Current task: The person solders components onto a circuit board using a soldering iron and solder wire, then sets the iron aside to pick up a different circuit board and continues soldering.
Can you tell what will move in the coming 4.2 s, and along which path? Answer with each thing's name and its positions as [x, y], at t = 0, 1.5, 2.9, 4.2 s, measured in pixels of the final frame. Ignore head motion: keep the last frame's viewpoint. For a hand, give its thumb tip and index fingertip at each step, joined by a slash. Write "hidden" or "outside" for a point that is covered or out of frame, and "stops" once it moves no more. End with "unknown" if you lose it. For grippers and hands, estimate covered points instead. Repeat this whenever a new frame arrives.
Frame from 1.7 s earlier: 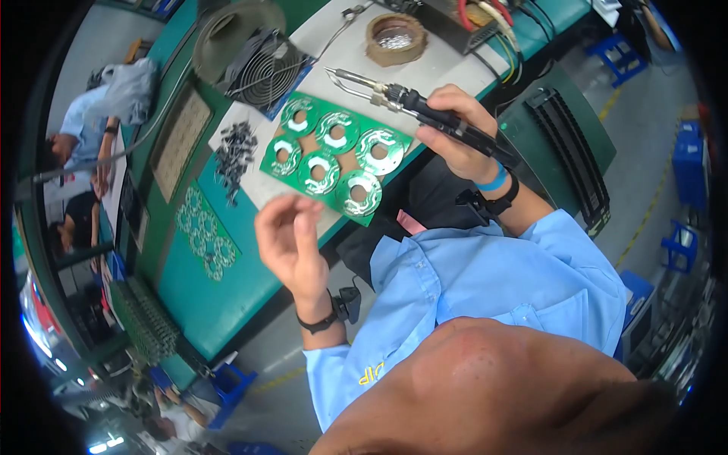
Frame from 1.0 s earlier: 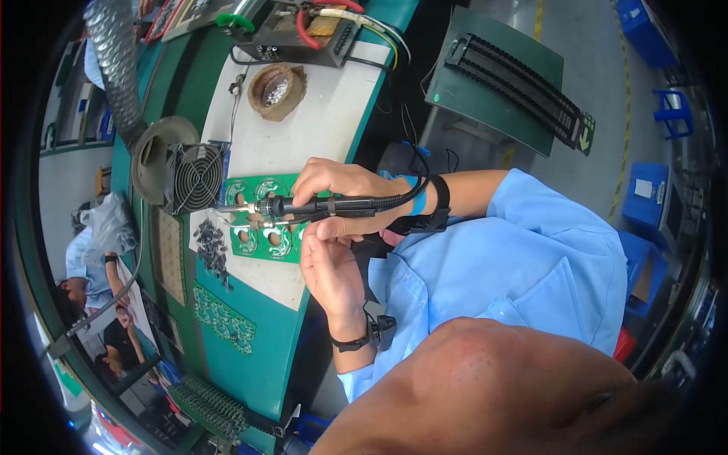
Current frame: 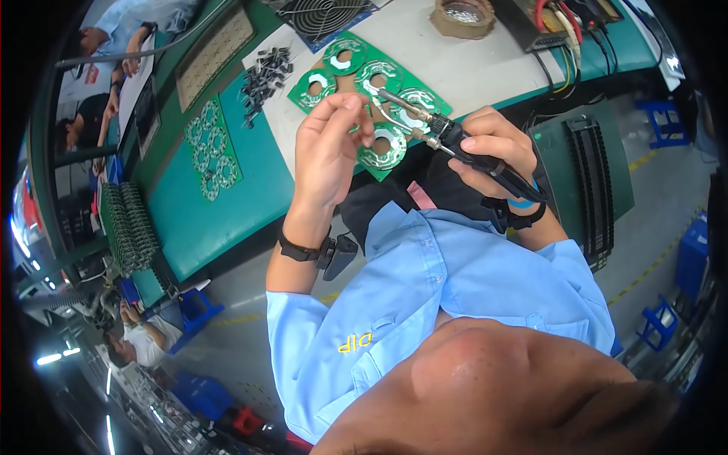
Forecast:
black soldering iron with wire feed tube: [461, 141] [441, 145] [419, 180] [401, 178]
piece of thin solder wire: [370, 99] [350, 100] [310, 148] [305, 154]
left hand: [350, 102]/[363, 102] [328, 97]/[336, 99] [278, 144]/[286, 141] [262, 156]/[268, 156]
right hand: [450, 162]/[464, 142] [438, 158]/[443, 144] [426, 204]/[425, 185] [406, 199]/[402, 180]

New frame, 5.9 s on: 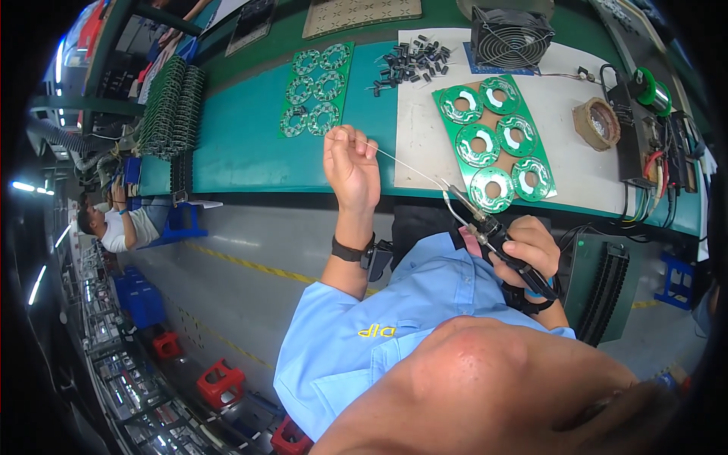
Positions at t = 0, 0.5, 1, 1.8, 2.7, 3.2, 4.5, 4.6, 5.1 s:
black soldering iron with wire feed tube: [497, 238] [494, 240] [496, 243] [500, 245] [499, 248] [493, 261] [477, 264] [476, 262] [462, 254]
piece of thin solder wire: hidden [394, 167] [390, 165] [377, 163] [366, 174] [347, 192] [333, 219] stops
right hand: [492, 254]/[506, 242] [488, 256]/[504, 244] [492, 260]/[509, 249] [497, 268]/[513, 251] [500, 271]/[521, 252] [498, 287]/[512, 264] [477, 289]/[483, 267] [477, 290]/[484, 266] [462, 291]/[464, 262]

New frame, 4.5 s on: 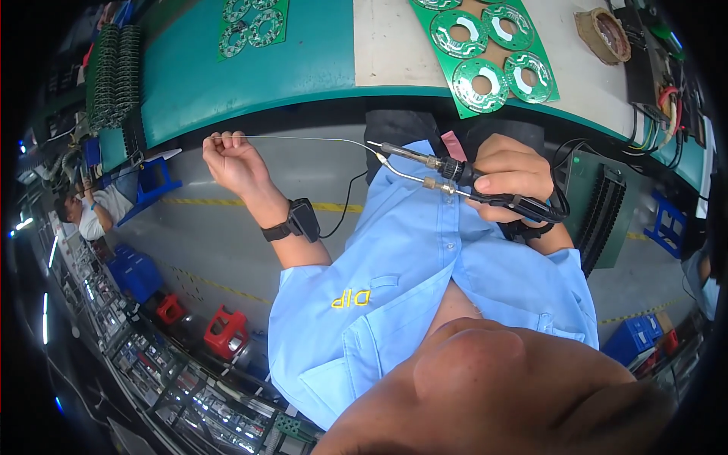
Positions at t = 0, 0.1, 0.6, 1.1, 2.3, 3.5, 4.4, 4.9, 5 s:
black soldering iron with wire feed tube: [466, 176] [465, 175] [447, 174] [461, 166] [631, 48] [624, 58] stops
piece of thin solder wire: [293, 138] [291, 137] [284, 139] [354, 121] [371, 40] [371, 43] [364, 32] [360, 39] [363, 40]
left hand: [206, 140]/[214, 142] [204, 140]/[212, 141] [209, 174]/[211, 168] [346, 120]/[344, 109] [363, 43]/[363, 38] [364, 45]/[362, 43] [360, 33]/[352, 26] [353, 42]/[349, 36] [356, 43]/[351, 37]
right hand: [468, 207]/[476, 182] [469, 208]/[476, 180] [450, 209]/[451, 175] [466, 198]/[468, 166] [645, 95]/[623, 50] [562, 74]/[553, 62] [697, 194]/[696, 176] unknown

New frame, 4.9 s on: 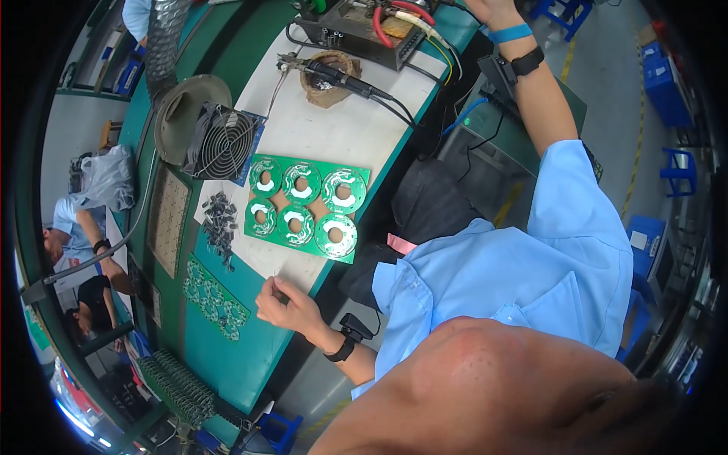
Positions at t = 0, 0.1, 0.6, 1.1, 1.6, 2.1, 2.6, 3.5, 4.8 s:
blue-handled soldering iron: hidden hidden outside [528, 7] [513, 17] [404, 118] [403, 106] [442, 88] [366, 152]
right hand: outside outside outside [543, 6]/[536, 18] [540, 23]/[513, 1] [428, 105]/[403, 112] [429, 89]/[405, 100] [477, 110]/[434, 81] [359, 164]/[354, 145]

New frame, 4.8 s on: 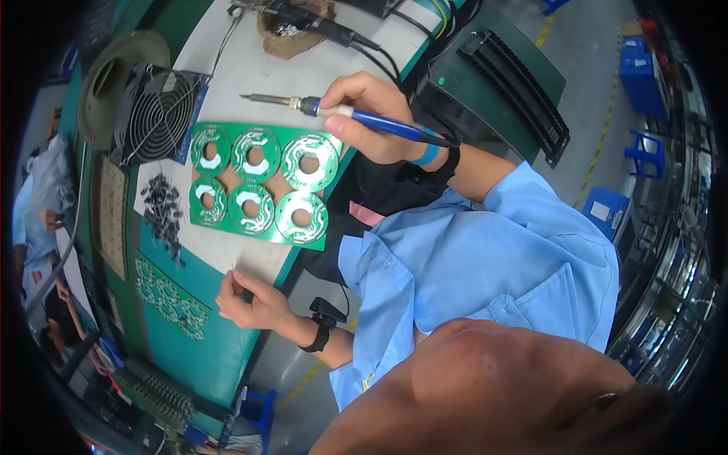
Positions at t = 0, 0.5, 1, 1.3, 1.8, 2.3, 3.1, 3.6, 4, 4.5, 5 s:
piece of thin solder wire: [237, 264] [232, 266] [232, 274] [237, 262] [246, 248] stops
blue-handled soldering iron: [339, 113] [345, 116] [355, 108] [358, 92] [361, 82] [344, 87] [347, 86] [340, 92] stops
left hand: [236, 271]/[232, 271] [227, 274]/[227, 276] [228, 285]/[224, 284] [236, 272]/[232, 271] [245, 260]/[242, 260] stops
right hand: [329, 127]/[324, 104] [324, 131]/[320, 108] [349, 120]/[337, 97] [365, 95]/[354, 75] [342, 86]/[340, 66] [341, 98]/[338, 80] [349, 92]/[344, 70] [355, 100]/[352, 79] [350, 101]/[343, 75] stops

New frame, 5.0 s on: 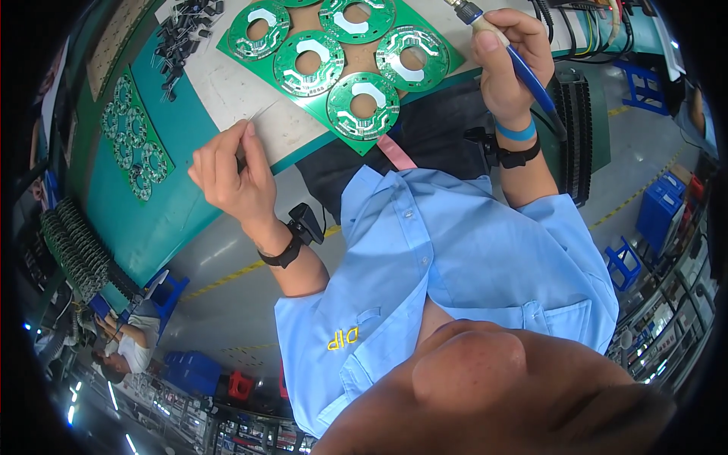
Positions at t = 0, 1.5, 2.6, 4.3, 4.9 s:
piece of thin solder wire: [259, 113] [283, 123] [367, 69] [372, 65] [378, 69]
left hand: [249, 126]/[247, 123] [271, 134]/[266, 130] [343, 76]/[349, 70] [353, 69]/[378, 59] [363, 74]/[371, 64]

